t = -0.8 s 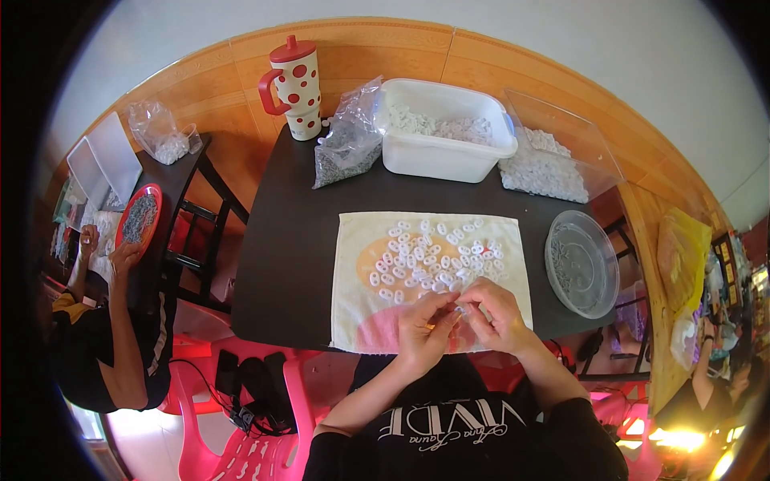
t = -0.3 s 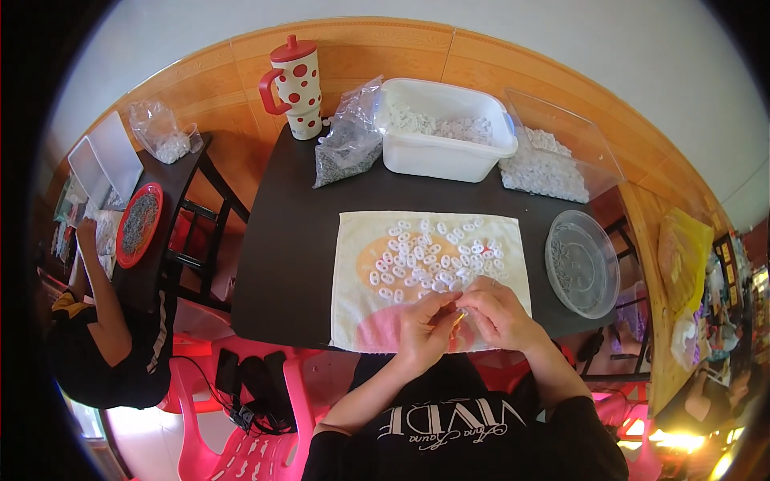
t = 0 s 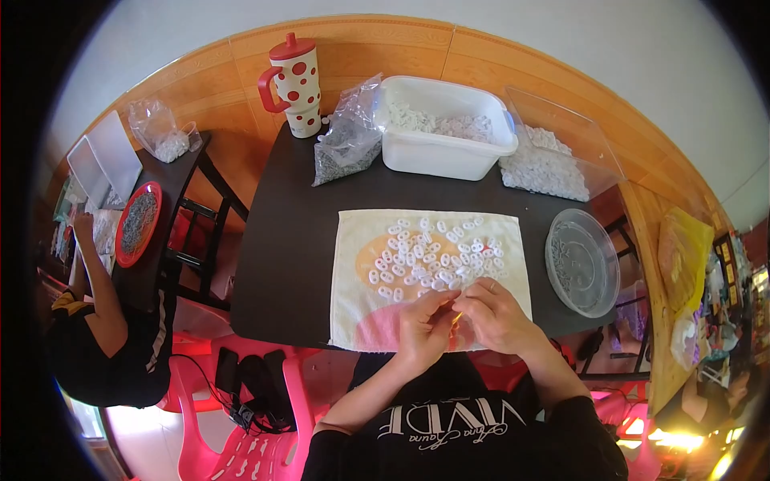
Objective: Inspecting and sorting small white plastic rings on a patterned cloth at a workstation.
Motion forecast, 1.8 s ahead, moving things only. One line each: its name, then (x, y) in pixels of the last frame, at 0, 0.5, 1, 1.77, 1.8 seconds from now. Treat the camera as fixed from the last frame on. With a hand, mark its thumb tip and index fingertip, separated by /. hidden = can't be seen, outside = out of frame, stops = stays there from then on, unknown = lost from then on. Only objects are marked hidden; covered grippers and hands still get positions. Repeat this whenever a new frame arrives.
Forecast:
right hand: (468, 316)/(460, 308) (469, 305)/(464, 296) (502, 287)/(498, 281) (480, 297)/(478, 290) (481, 298)/(479, 291)

